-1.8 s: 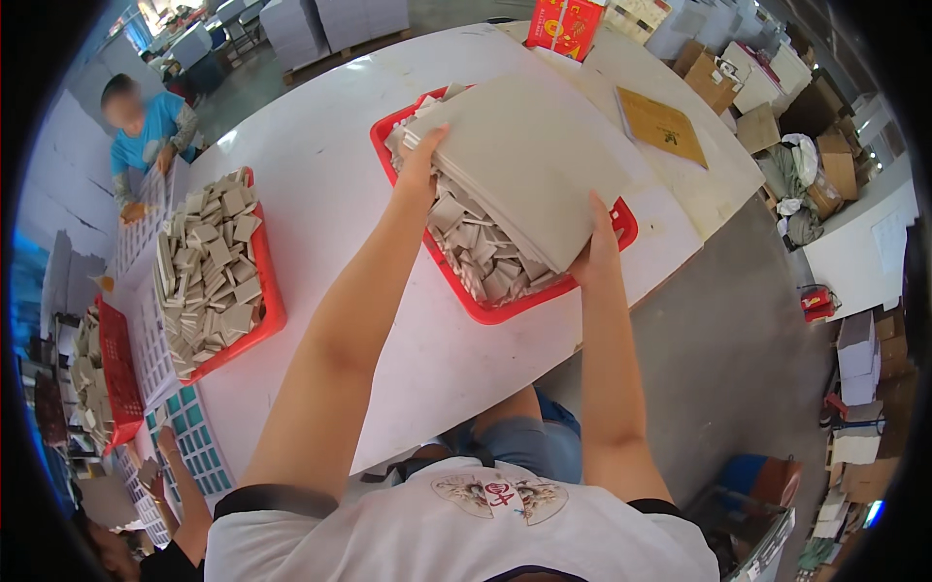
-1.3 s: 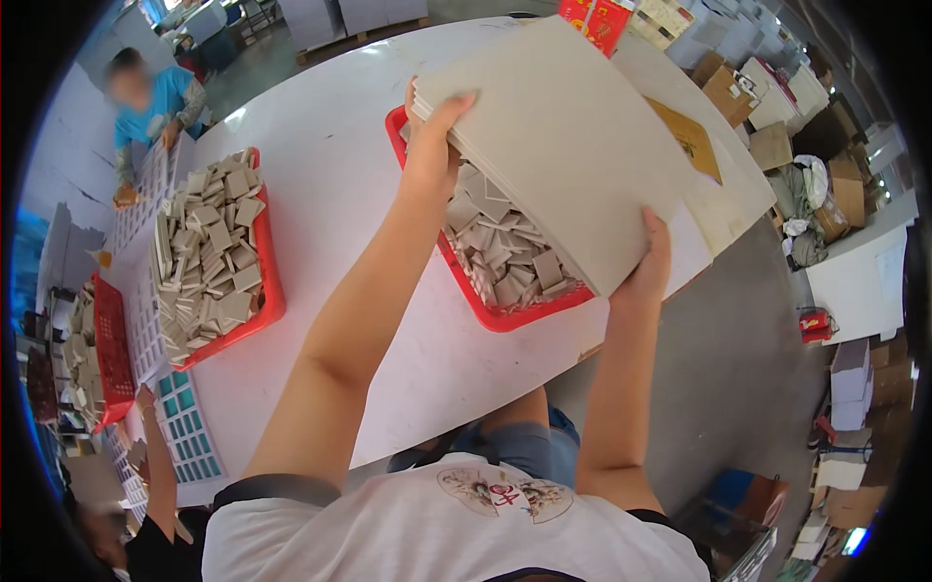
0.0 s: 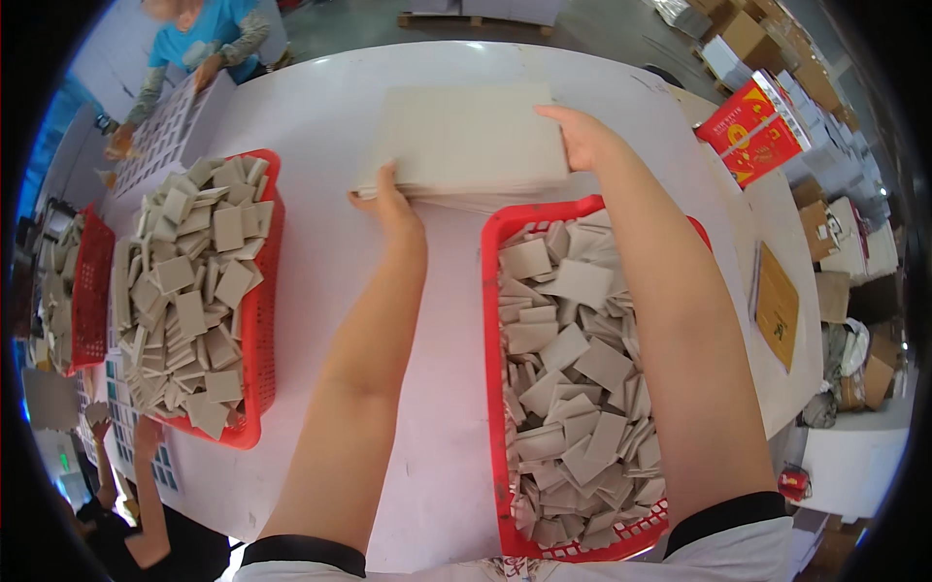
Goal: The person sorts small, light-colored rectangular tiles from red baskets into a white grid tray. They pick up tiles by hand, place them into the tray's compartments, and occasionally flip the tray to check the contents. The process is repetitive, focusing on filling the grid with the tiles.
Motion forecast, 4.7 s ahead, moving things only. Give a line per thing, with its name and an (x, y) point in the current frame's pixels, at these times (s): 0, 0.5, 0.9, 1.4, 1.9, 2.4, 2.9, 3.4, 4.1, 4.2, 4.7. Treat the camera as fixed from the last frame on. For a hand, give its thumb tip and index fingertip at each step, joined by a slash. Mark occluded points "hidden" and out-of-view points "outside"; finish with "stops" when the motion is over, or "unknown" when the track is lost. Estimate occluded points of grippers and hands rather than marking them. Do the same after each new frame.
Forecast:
stack of large cardboard sheets: (466, 140) (440, 153) stops
red basket of tiles: (590, 375) (590, 375) (613, 373) (641, 290) (640, 393) stops
grid tray with teal compartments: (143, 429) (143, 429) (143, 429) (143, 429) (261, 439) (381, 490) (470, 487) stops
handful of small beige tiles: hidden hidden hidden hidden hidden hidden hidden hidden (679, 368) (665, 378) (472, 527)
small beige tile: hidden hidden hidden hidden hidden hidden hidden (716, 390) (717, 425) (710, 434) (500, 514)
left hand: (391, 168)/(359, 185) (407, 295)/(407, 283) (548, 489)/(502, 422) (570, 497)/(568, 456) (282, 519)/(280, 515) (434, 550)/(431, 533) outside/(536, 573) (650, 408)/(656, 363) (672, 392)/(693, 346) (683, 401)/(676, 330) (485, 544)/(459, 496)
right hand: (534, 108)/(527, 128) (702, 258)/(697, 236) (736, 449)/(749, 432) (715, 410)/(729, 394) (679, 464)/(704, 459) (689, 364)/(733, 342) (676, 359)/(693, 333) (719, 386)/(727, 370) (723, 424)/(738, 401) (720, 433)/(735, 403) (502, 510)/(506, 493)

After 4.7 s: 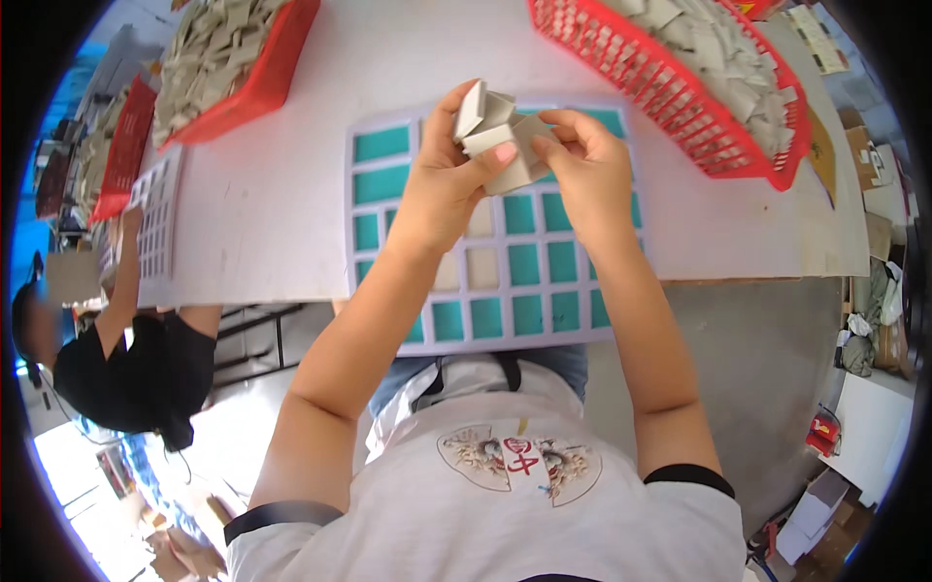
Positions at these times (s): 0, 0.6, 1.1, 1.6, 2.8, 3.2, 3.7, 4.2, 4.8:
handful of small beige tiles: (492, 134) (331, 288) (350, 288) (412, 303) (438, 255) (426, 248) (397, 255) (411, 257) (431, 240)
small beige tile: (533, 145) (439, 323) (445, 330) hidden hidden hidden (435, 311) stops
small beige tile: hidden hidden hidden hidden hidden (532, 253) (532, 275) (518, 292) (516, 297)
left hand: (511, 145)/(473, 88) (328, 294)/(303, 254) (346, 295)/(323, 258) (415, 322)/(397, 248) (450, 272)/(423, 213) (441, 266)/(411, 218) (403, 254)/(377, 216) (416, 255)/(394, 216) (437, 234)/(416, 198)
right hand: (535, 139)/(538, 120) (459, 307)/(460, 297) (480, 346)/(460, 323) (446, 286)/(443, 271) (474, 267)/(474, 243) (550, 265)/(547, 239) (539, 280)/(534, 249) (532, 279)/(528, 266) (535, 330)/(528, 292)

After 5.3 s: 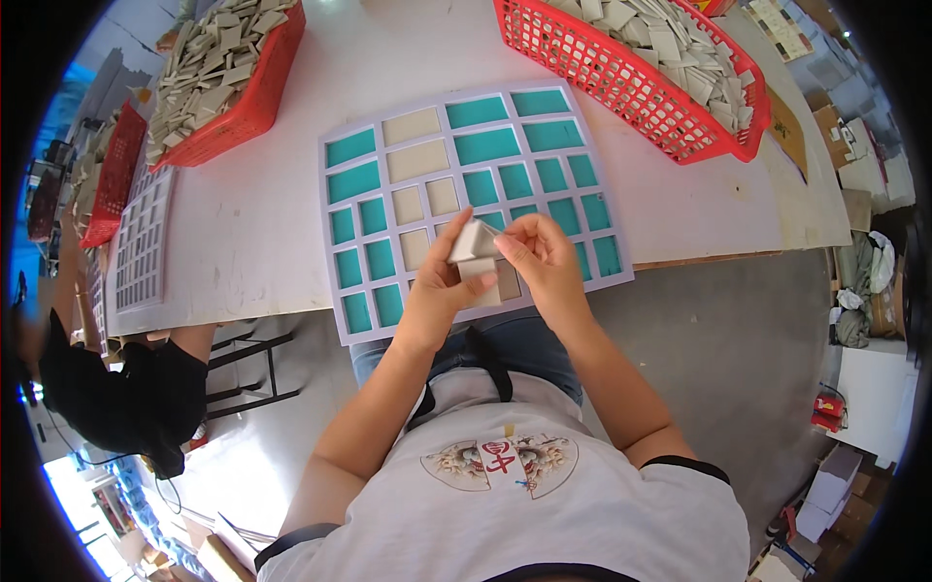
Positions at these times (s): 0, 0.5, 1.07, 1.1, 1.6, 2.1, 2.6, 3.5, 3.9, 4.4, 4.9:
handful of small beige tiles: (478, 258) (499, 275) (442, 240) (442, 240) (488, 257) (513, 247) (481, 235) (534, 278) (540, 276) (477, 242) (478, 240)
small beige tile: hidden (511, 230) (537, 262) (537, 262) (537, 268) (536, 274) stops
small beige tile: hidden hidden hidden hidden hidden (533, 263) (574, 264) (573, 271) stops
small beige tile: hidden hidden hidden hidden hidden hidden hidden hidden (607, 235) (608, 265) (607, 272)
left hand: (495, 275)/(468, 212) (520, 276)/(485, 205) (458, 241)/(432, 201) (457, 240)/(431, 201) (511, 277)/(485, 214) (528, 270)/(513, 207) (487, 235)/(471, 197) (543, 290)/(538, 223) (543, 288)/(536, 229) (486, 249)/(462, 201) (486, 246)/(461, 202)
right hand: (497, 245)/(501, 240) (533, 224)/(536, 221) (545, 246)/(534, 240) (544, 246)/(532, 239) (525, 275)/(526, 258) (536, 257)/(542, 250) (579, 249)/(574, 241) (548, 262)/(550, 238) (619, 229)/(620, 212) (614, 285)/(610, 254) (618, 306)/(612, 253)

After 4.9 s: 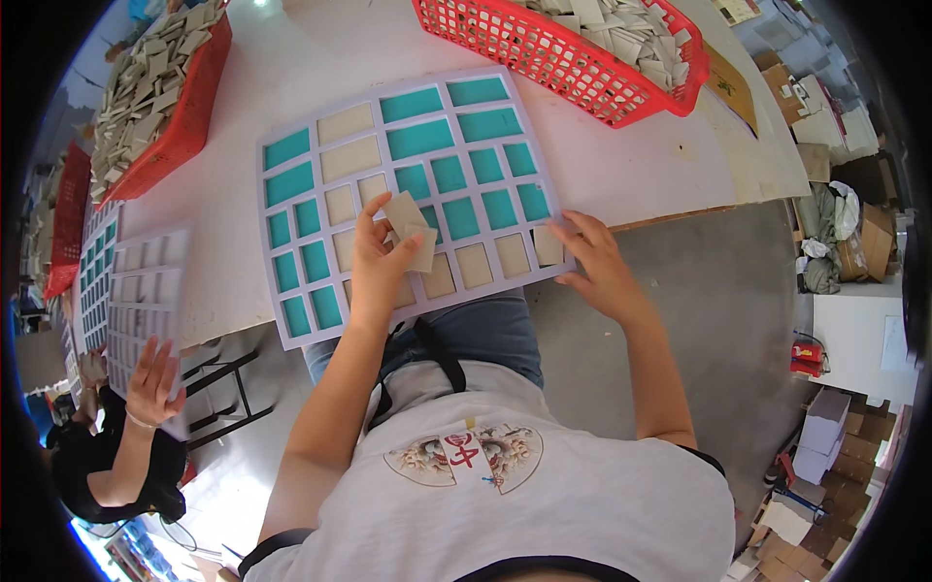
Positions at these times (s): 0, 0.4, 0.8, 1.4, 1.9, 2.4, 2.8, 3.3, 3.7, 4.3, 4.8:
grid tray with white compartments and red logo: (146, 320) (146, 320) (146, 320) (146, 320) (203, 289) (410, 204) stops
handful of small beige tiles: (411, 231) (409, 230) (409, 234) (190, 432) (193, 438) (307, 377) (373, 346) (293, 335) (331, 330) (323, 285) (343, 269)
small beige tile: hidden hidden hidden hidden hidden hidden (380, 297) (370, 301) (360, 302) stops
left hand: (419, 236)/(390, 195) (417, 233)/(387, 194) (418, 235)/(390, 196) (182, 432)/(177, 432) (186, 452)/(173, 416) (312, 393)/(297, 324) (379, 344)/(355, 271) (287, 325)/(277, 297) (330, 334)/(311, 290) (319, 277)/(308, 253) (353, 274)/(347, 257)
right hand: (566, 279)/(552, 226) (563, 269)/(543, 228) (556, 276)/(542, 255) (247, 353)/(260, 348) (268, 285)/(264, 262) (581, 193)/(583, 175) (387, 279)/(381, 263) (378, 285)/(373, 277) (366, 319)/(355, 293) (405, 279)/(402, 270) (436, 276)/(432, 257)

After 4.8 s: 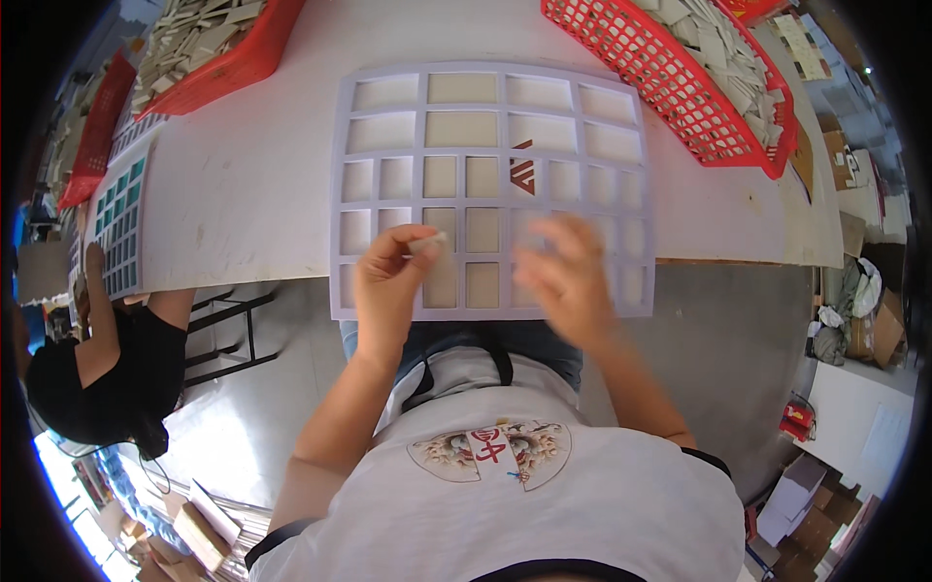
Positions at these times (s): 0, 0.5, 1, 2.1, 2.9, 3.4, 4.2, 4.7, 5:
handful of small beige tiles: (427, 243) (527, 285) (518, 283) (535, 280) stops
small beige tile: hidden hidden hidden (565, 254) (567, 284) hidden hidden (566, 278) (566, 278)
small beige tile: hidden hidden hidden (544, 276) (515, 241) (610, 285) stops
small beige tile: hidden hidden hidden hidden hidden hidden (738, 82) (647, 242) (635, 265)
left hand: (437, 251)/(433, 230) (520, 280)/(533, 257) (504, 325)/(525, 282) (525, 267)/(545, 252) (492, 244)/(495, 210) (597, 286)/(609, 265) (581, 319)/(601, 289) (472, 269)/(477, 225) (395, 229)/(384, 195)
right hand: (526, 273)/(527, 253) (735, 67)/(739, 63) (724, 40)/(732, 29) (578, 253)/(581, 246) (590, 297)/(575, 282) (730, 90)/(736, 87) (746, 83)/(755, 79) (668, 252)/(667, 237) (647, 290)/(650, 267)

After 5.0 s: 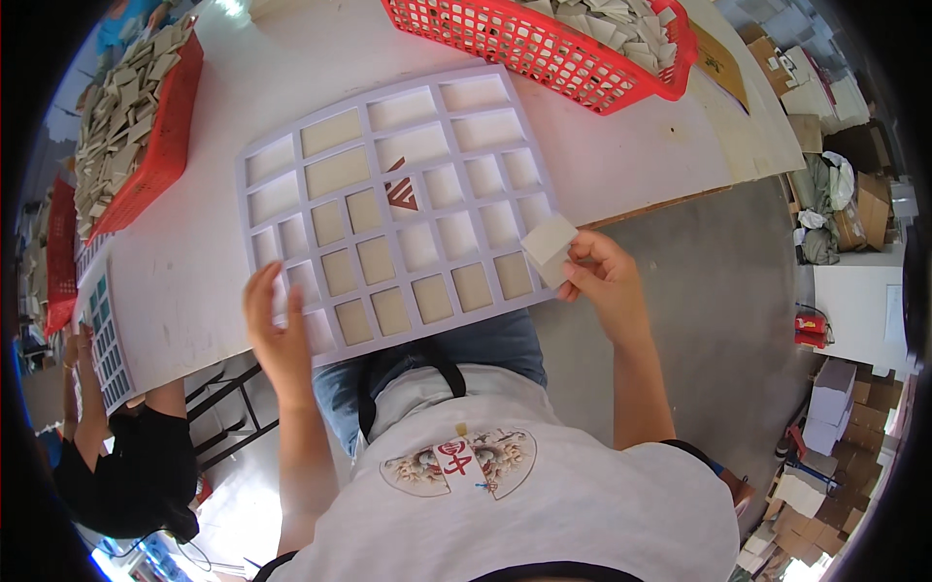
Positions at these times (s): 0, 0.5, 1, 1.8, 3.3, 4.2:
grid tray with teal compartments: (105, 338) (105, 338) (105, 338) (105, 338) (382, 220) (370, 226)
small beige tile: (550, 244) (558, 262) (549, 262) (542, 248) hidden hidden
left hand: (303, 288)/(285, 262) (308, 278)/(296, 272) (268, 295)/(247, 280) (268, 304)/(247, 287) (274, 348)/(268, 336) (347, 320)/(346, 296)
right hand: (568, 267)/(564, 242) (570, 267)/(578, 263) (539, 292)/(553, 276) (550, 230)/(562, 210) (546, 187)/(545, 158) outside

